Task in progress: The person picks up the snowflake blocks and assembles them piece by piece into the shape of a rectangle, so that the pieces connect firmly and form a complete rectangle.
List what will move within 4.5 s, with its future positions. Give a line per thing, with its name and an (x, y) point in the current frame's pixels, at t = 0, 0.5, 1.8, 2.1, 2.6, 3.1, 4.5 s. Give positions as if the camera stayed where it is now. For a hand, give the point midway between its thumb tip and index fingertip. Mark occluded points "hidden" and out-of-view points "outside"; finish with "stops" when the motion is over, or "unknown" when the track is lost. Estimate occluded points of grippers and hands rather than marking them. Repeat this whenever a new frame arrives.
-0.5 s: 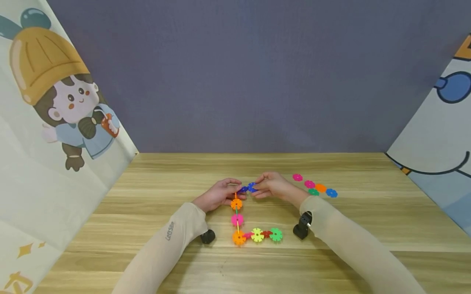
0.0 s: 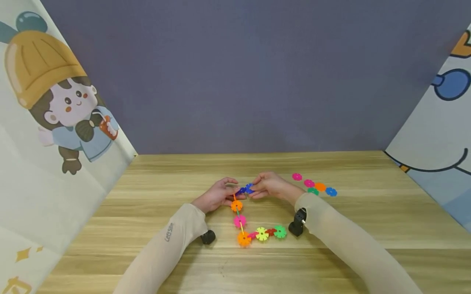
pink snowflake block: hidden hidden (293, 197) (294, 197) (294, 199) (280, 193) (255, 191)
left hand: (240, 186) (240, 187) (241, 187) (241, 187) (244, 189) (248, 190) (247, 192)
right hand: (254, 187) (252, 188) (294, 195) (298, 200) (299, 201) (283, 194) (259, 194)

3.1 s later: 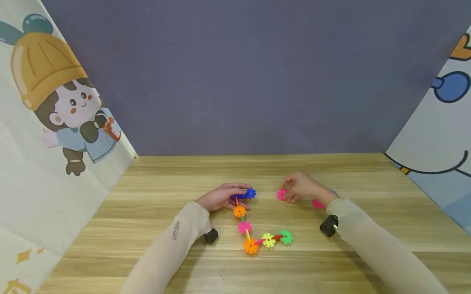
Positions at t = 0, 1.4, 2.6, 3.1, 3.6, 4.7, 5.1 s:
multicolored snowflake block chain: (245, 228) (247, 227) (249, 224) (249, 234) (253, 232) (248, 238) (246, 239)
dark blue snowflake block: (251, 194) (250, 196) (250, 195) (250, 200) (246, 196) (243, 200) (241, 200)
pink snowflake block: (283, 194) (258, 192) (257, 193) (257, 198) (254, 193) (250, 193) (248, 194)
pink snowflake block: (298, 179) (298, 179) (298, 179) (298, 179) hidden (295, 182) (281, 189)
right hand: (286, 195) (262, 195) (263, 195) (262, 201) (294, 182) (296, 187) (284, 187)

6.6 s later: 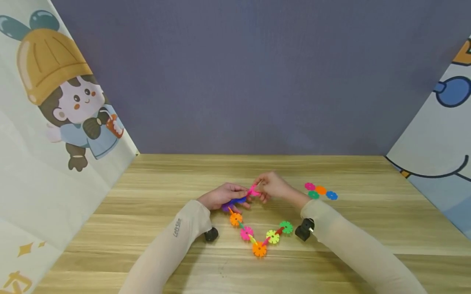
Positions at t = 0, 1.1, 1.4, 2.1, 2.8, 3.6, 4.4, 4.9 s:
multicolored snowflake block chain: (247, 234) (247, 234) (247, 234) (254, 227) (258, 230) (261, 235) stops
pink snowflake block: (248, 194) (249, 196) (248, 196) (238, 187) (239, 193) (240, 197) (245, 196) (245, 197)
pink snowflake block: (254, 190) (254, 192) (254, 191) (241, 181) (242, 187) (243, 191) (248, 191) (249, 192)
pink snowflake block: (318, 204) (318, 204) (318, 204) (320, 203) (319, 203) (270, 192) (257, 190) (255, 191)
left hand: (252, 196) (253, 192) (253, 189) (243, 180) (244, 186) (245, 189) (250, 189) (249, 190)
right hand: (256, 190) (268, 184) (293, 187) (323, 206) (321, 203) (272, 191) (261, 194) (259, 194)

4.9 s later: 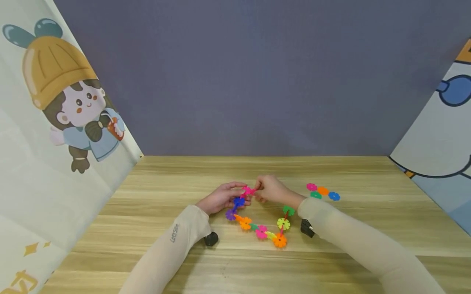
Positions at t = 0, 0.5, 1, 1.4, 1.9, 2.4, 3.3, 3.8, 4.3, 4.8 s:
pink snowflake block: (312, 187) (312, 187) (312, 187) (312, 187) hidden hidden (311, 190) (311, 187) (305, 187) (292, 192)
right hand: (257, 194) (253, 194) (252, 195) (258, 191) (284, 186) (304, 187) (316, 192) (315, 189) (310, 186) (295, 190)

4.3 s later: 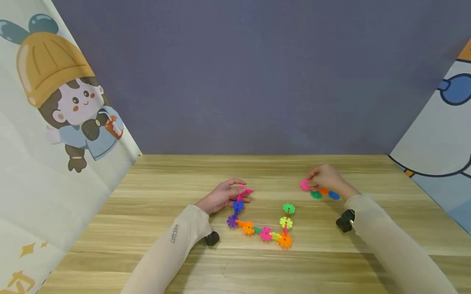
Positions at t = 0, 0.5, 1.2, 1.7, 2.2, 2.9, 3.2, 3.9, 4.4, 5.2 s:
multicolored snowflake block chain: (266, 234) (265, 235) (264, 235) (263, 231) (264, 232) (268, 228) (268, 228) (269, 228) (271, 225) (272, 221)
pink snowflake block: (243, 190) (242, 191) (240, 191) (239, 189) (239, 189) (238, 189) (238, 189) (237, 192) (233, 194) (233, 193)
pink snowflake block: (249, 191) (249, 192) (247, 192) (246, 190) (245, 191) (244, 192) (244, 192) (243, 192) (241, 192) (240, 189)
pink snowflake block: (305, 185) (293, 190) (267, 192) (255, 190) (252, 191) (251, 190) (251, 190) (250, 191) (247, 189) (246, 186)
right hand: (310, 184) (296, 189) (270, 191) (260, 189) (257, 190) (255, 189) (256, 189) (254, 190) (263, 182) (313, 189)

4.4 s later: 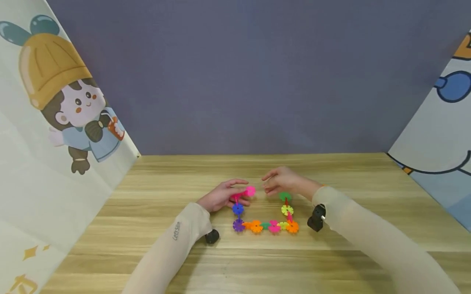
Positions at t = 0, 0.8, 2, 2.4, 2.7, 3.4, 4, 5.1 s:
green snowflake block: (316, 193) (315, 193) (309, 191) (297, 189) (287, 188) (273, 186) (265, 187) (259, 193)
right hand: (266, 184) (317, 191) (313, 189) (304, 186) (293, 186) (276, 188) (270, 189) (266, 195)

